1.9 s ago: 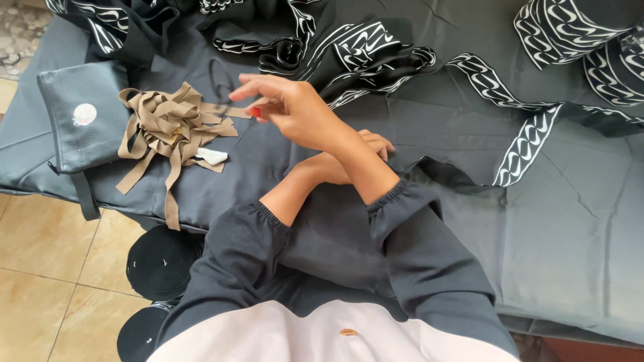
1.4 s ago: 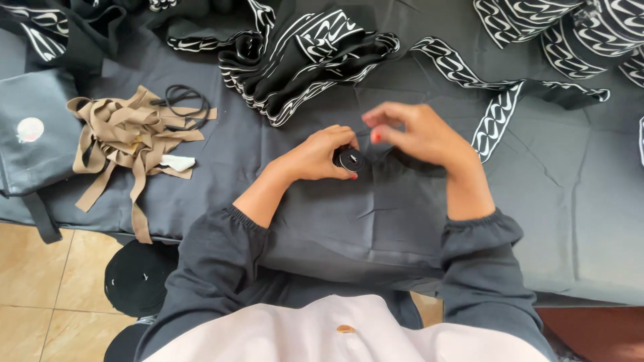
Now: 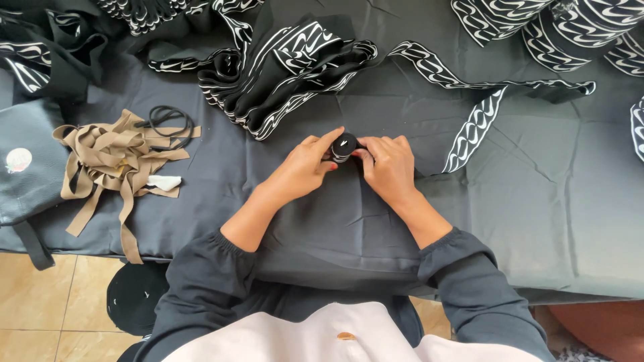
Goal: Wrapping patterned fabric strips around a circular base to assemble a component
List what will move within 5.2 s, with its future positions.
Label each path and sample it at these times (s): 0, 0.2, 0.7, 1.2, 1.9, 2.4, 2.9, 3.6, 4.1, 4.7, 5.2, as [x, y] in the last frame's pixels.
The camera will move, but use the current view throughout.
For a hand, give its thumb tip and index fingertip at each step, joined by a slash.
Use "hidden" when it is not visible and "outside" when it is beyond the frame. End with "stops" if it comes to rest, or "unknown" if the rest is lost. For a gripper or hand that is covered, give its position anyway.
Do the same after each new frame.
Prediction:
left hand: [337, 166]/[339, 131] [334, 158]/[343, 136] [337, 172]/[346, 144] [341, 169]/[336, 140] [341, 169]/[337, 141] [362, 206]/[354, 122] [371, 198]/[363, 131] [340, 151]/[336, 121] [347, 161]/[342, 132] [336, 160]/[340, 135] [350, 170]/[336, 141]
right hand: [357, 152]/[361, 144] [358, 152]/[359, 146] [356, 154]/[358, 151] [336, 168]/[349, 143] [343, 163]/[356, 140] [339, 164]/[350, 140] [346, 161]/[358, 151] [350, 153]/[360, 148] [349, 155]/[363, 142] stops

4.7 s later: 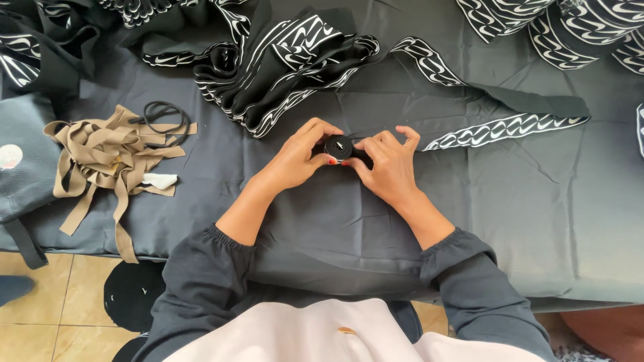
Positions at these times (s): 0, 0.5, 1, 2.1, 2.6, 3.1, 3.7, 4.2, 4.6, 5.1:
left hand: [336, 160]/[340, 134] [350, 170]/[336, 140] [341, 164]/[343, 135] [332, 167]/[346, 142] [344, 167]/[345, 133] [342, 172]/[345, 139] [349, 169]/[332, 129] [329, 169]/[340, 135] [344, 171]/[336, 137] [342, 168]/[336, 137]

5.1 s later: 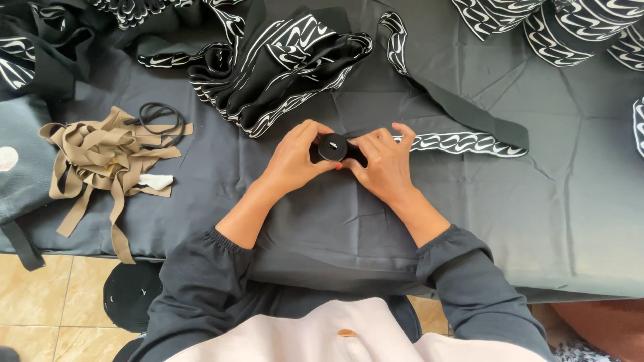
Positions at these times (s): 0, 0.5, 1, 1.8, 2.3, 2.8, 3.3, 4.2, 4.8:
left hand: [338, 167]/[331, 136] [343, 172]/[340, 127] [341, 166]/[333, 136] [329, 173]/[333, 140] [333, 173]/[331, 139] [340, 179]/[333, 136] [337, 164]/[329, 137] [331, 176]/[336, 138] [341, 173]/[341, 131]

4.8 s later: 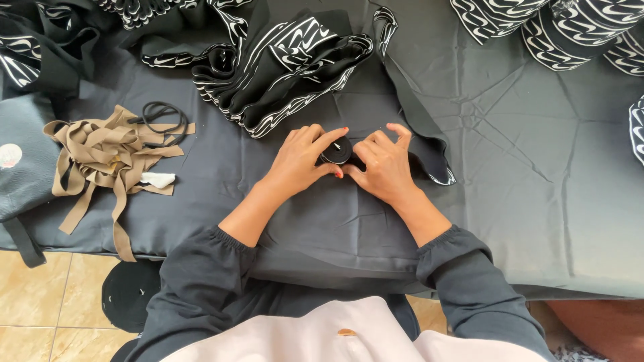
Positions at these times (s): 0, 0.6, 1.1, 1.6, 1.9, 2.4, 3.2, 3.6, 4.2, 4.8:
left hand: [342, 173]/[342, 132] [361, 189]/[352, 123] [340, 160]/[343, 124] [337, 162]/[336, 121] [348, 164]/[340, 127] [327, 168]/[337, 133] [341, 175]/[336, 133] [341, 171]/[329, 132] [327, 159]/[336, 127] [342, 167]/[337, 130]
right hand: [342, 161]/[358, 154] [345, 157]/[358, 150] [348, 159]/[357, 145] [348, 157]/[360, 150] [348, 160]/[360, 151] [343, 168]/[355, 150] [347, 159]/[356, 148] [344, 163]/[359, 154] [348, 155]/[360, 148] [359, 149]/[362, 145]

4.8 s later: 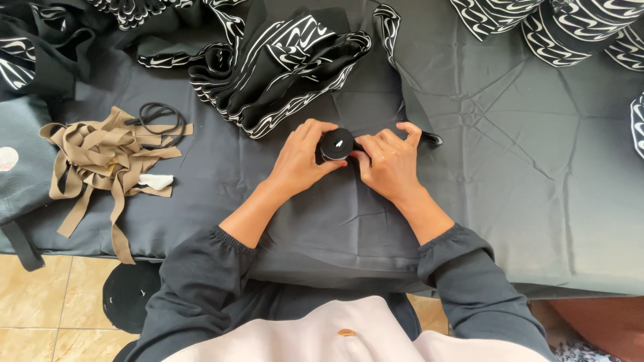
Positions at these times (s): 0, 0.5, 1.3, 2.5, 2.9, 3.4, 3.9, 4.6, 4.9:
left hand: [341, 165]/[337, 128] [330, 161]/[333, 117] [338, 169]/[327, 131] [363, 170]/[355, 120] [337, 172]/[340, 117] [349, 160]/[331, 115] [332, 167]/[332, 129] [341, 166]/[323, 133] [345, 173]/[338, 128]
right hand: [359, 147]/[361, 143] [349, 153]/[353, 150] [343, 154]/[355, 142] [355, 149]/[364, 147] [353, 149]/[362, 146] [348, 157]/[356, 153] [348, 155]/[357, 146] [347, 159]/[359, 156] [346, 162]/[355, 162]

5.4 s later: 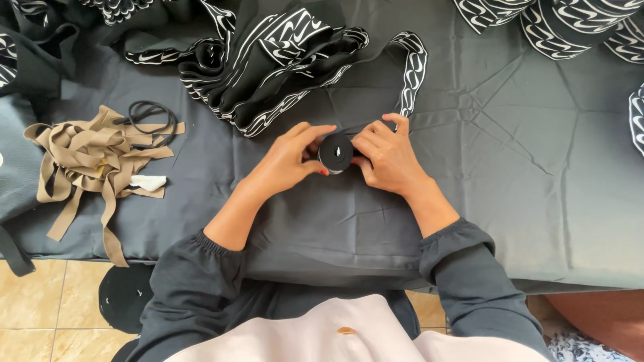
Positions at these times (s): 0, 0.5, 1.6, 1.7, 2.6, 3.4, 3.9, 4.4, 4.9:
roll of black-and-white patterned fabric strip: [336, 153] [333, 150] [336, 145] [335, 144] [330, 143] [325, 149] [328, 145] [326, 144] [331, 141]
left hand: [326, 173]/[332, 130] [334, 175]/[335, 130] [335, 157]/[343, 122] [332, 156]/[342, 122] [343, 176]/[328, 116] [331, 174]/[323, 133] [333, 172]/[331, 121] [321, 168]/[327, 122] [336, 172]/[319, 127]
right hand: [354, 154]/[358, 149] [347, 159]/[357, 147] [341, 153]/[355, 143] [343, 151]/[355, 146] [337, 159]/[350, 152] [335, 162]/[351, 150] [336, 158]/[353, 158] stops

